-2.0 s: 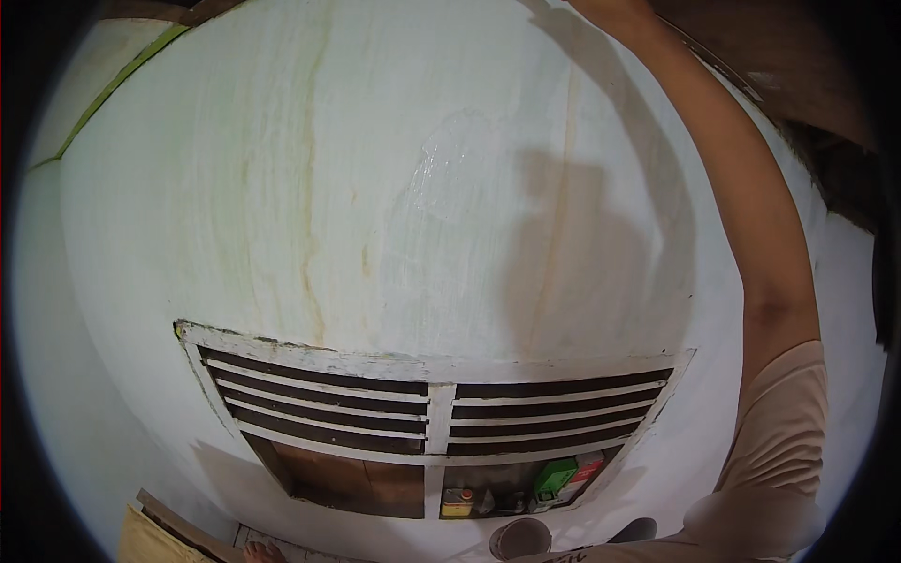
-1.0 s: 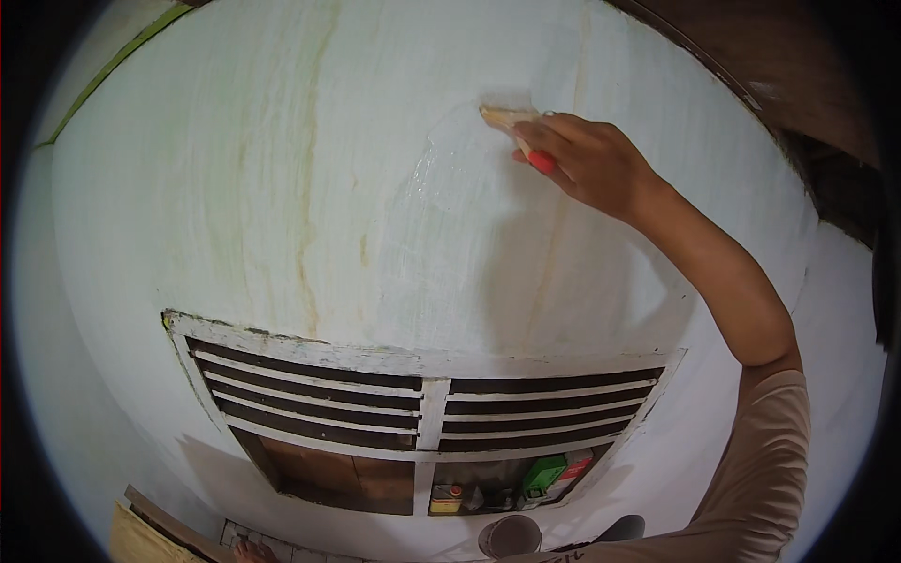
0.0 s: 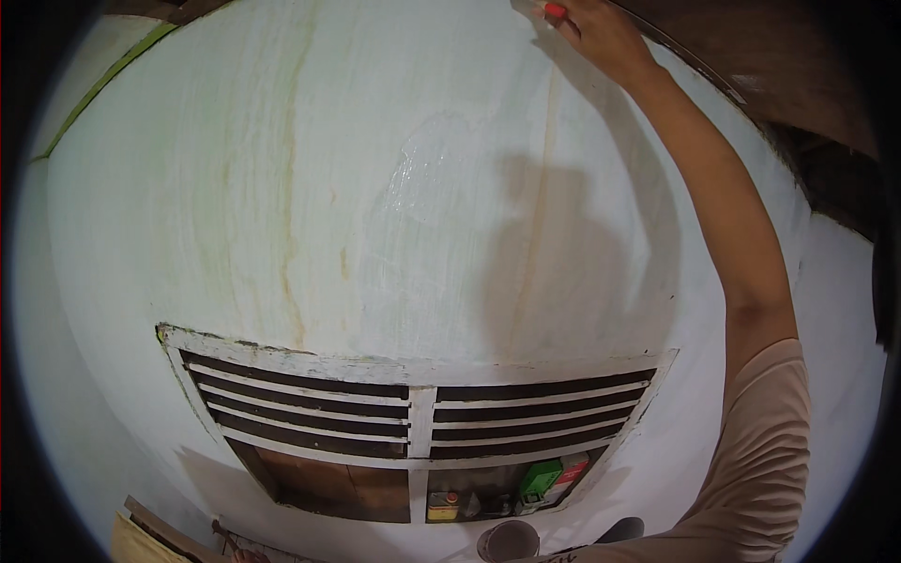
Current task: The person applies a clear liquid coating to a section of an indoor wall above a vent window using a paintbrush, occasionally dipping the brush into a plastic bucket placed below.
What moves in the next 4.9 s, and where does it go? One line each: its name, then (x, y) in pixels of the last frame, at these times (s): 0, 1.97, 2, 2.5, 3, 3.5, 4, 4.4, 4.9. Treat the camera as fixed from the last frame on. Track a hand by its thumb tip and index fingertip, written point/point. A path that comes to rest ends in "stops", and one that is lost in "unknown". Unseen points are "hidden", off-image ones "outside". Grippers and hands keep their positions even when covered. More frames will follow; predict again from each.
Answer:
wooden paintbrush with red tip: (542, 10) (590, 48) (585, 41) (547, 291) (549, 311) (534, 493) (510, 548) (520, 543) (532, 537)
left hand: (260, 551)/(251, 552) (262, 553)/(246, 550) (260, 553)/(245, 550) (255, 551)/(244, 550) (247, 558)/(246, 561) (240, 555)/(236, 561) stops
right hand: (551, 16)/(540, 1) (618, 40)/(608, 37) (615, 37)/(606, 35) (560, 322)/(555, 294) (562, 355)/(558, 325) (546, 498)/(542, 489) (512, 547)/(513, 544) (508, 554)/(507, 553) (543, 528)/(541, 536)

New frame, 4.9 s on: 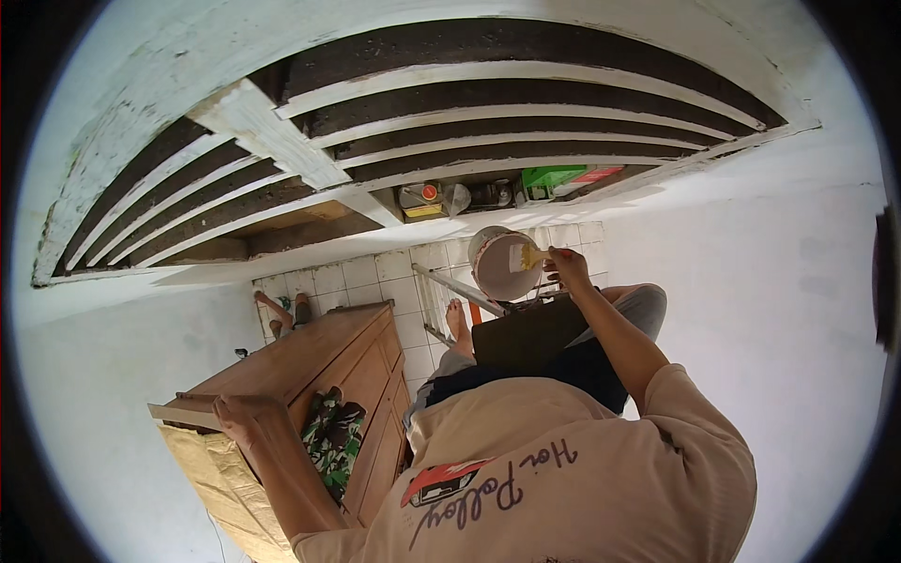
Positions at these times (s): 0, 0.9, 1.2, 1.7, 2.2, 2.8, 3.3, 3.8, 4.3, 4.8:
left hand: (226, 396)/(230, 400) (226, 390)/(229, 393) (231, 389)/(235, 394) (238, 378)/(238, 383) stops
right hand: (549, 248)/(546, 255) (579, 262)/(569, 268) (568, 236)/(567, 256) unknown

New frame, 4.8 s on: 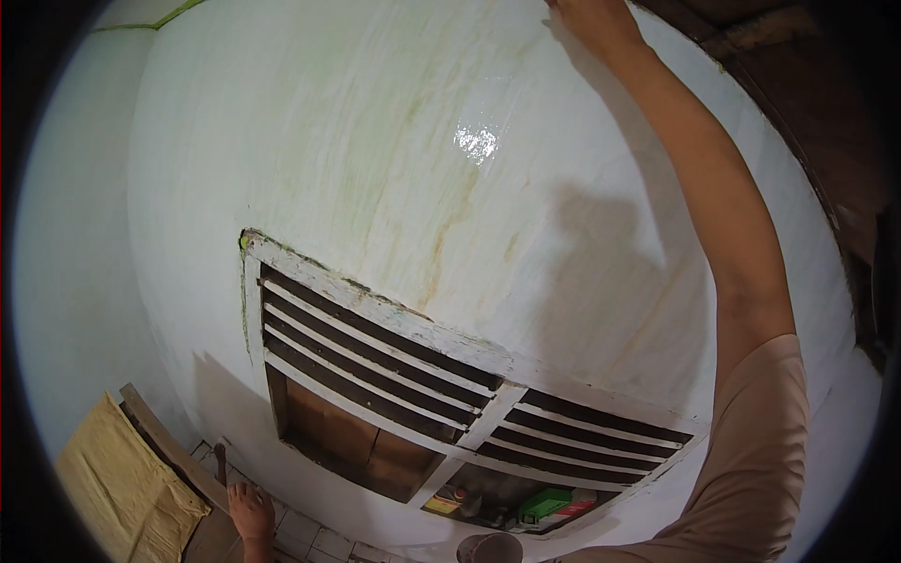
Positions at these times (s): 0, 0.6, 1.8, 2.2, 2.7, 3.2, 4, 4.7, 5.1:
wooden paintbrush with red tip: (488, 91) (426, 248) (471, 163) (454, 215) (430, 270) (447, 268) (429, 316) (529, 170) (458, 422)
right hand: outside (436, 267)/(434, 248) (470, 149)/(489, 168) (452, 196)/(469, 200) (424, 248)/(442, 247) (448, 240)/(462, 245) (433, 360)/(423, 344) (538, 184)/(542, 180) (463, 451)/(463, 432)

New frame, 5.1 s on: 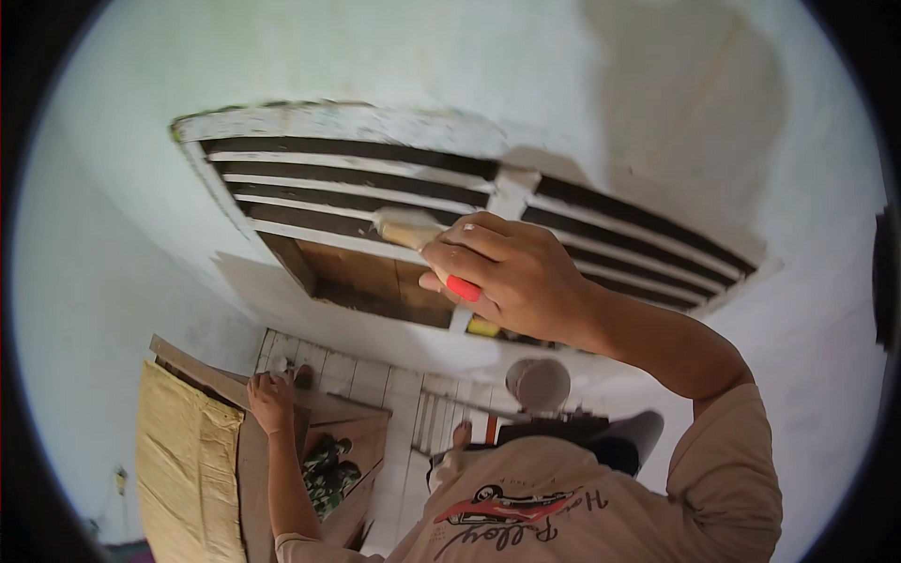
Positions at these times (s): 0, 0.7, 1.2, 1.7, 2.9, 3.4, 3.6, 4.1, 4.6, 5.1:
wooden paintbrush with red tip: (422, 241) (544, 384) (544, 381) (544, 379) (578, 370) (578, 101) (513, 1) hidden outside hidden
left hand: (272, 374)/(271, 382) (255, 379)/(251, 382) (253, 383)/(249, 387) (253, 381)/(249, 386) (265, 376)/(263, 383) (274, 372)/(273, 378) stops
right hand: (438, 286)/(432, 256) (549, 382)/(551, 383) (532, 387)/(530, 387) (547, 382)/(547, 377) (596, 365)/(589, 372) (650, 79)/(618, 90) outside unknown

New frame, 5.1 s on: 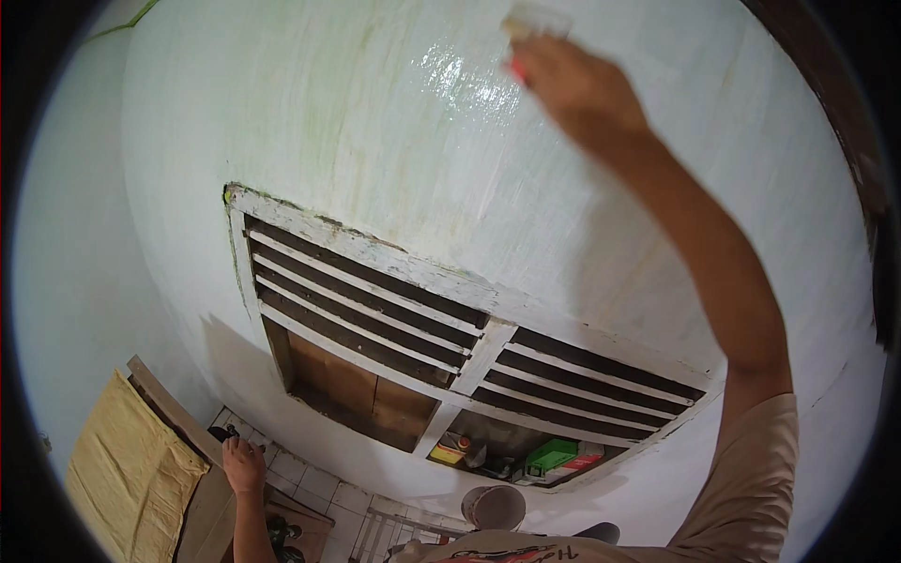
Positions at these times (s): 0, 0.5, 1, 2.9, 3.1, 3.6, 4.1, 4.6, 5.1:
wooden paintbrush with red tip: (527, 35) (463, 216) hidden outside outside outside (568, 95) outside (516, 161)
right hand: (523, 81)/(516, 62) (476, 221)/(481, 209) outside outside outside outside (581, 111)/(585, 92) outside (524, 204)/(516, 174)

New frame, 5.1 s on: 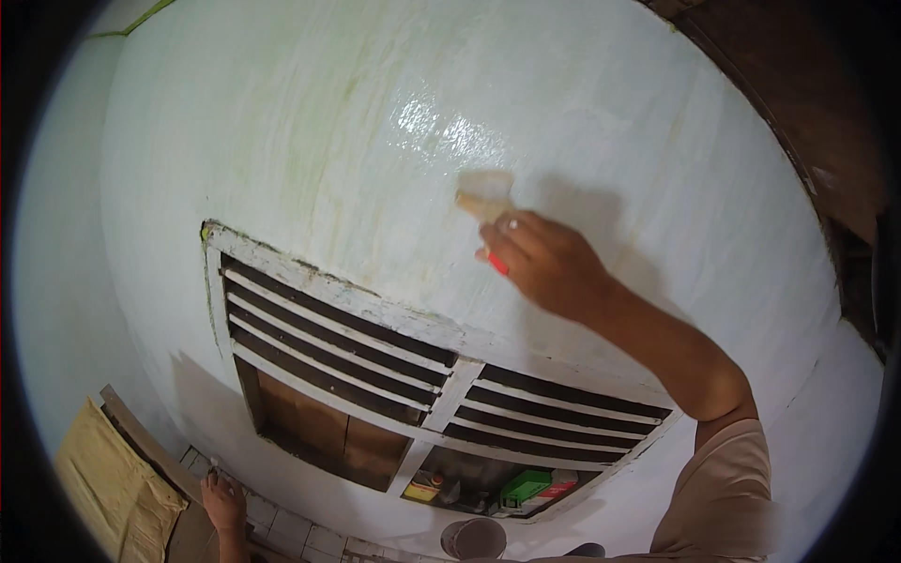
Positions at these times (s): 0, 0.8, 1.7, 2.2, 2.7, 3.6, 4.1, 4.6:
wooden paintbrush with red tip: (487, 214) (420, 273) (396, 218) (449, 256) (450, 275) (503, 330) (501, 504) (486, 538)
left hand: (229, 483)/(227, 488) (232, 482)/(229, 486) (232, 482)/(228, 486) (229, 480)/(227, 484) (227, 481)/(226, 486) (228, 482)/(226, 488) (216, 481)/(212, 486) (202, 480)/(196, 484)
right hand: (493, 252)/(487, 226) (440, 259)/(443, 250) (398, 200)/(408, 202) (453, 249)/(462, 249) (456, 273)/(466, 267) (516, 326)/(522, 320) (510, 504)/(510, 498) (492, 536)/(494, 536)

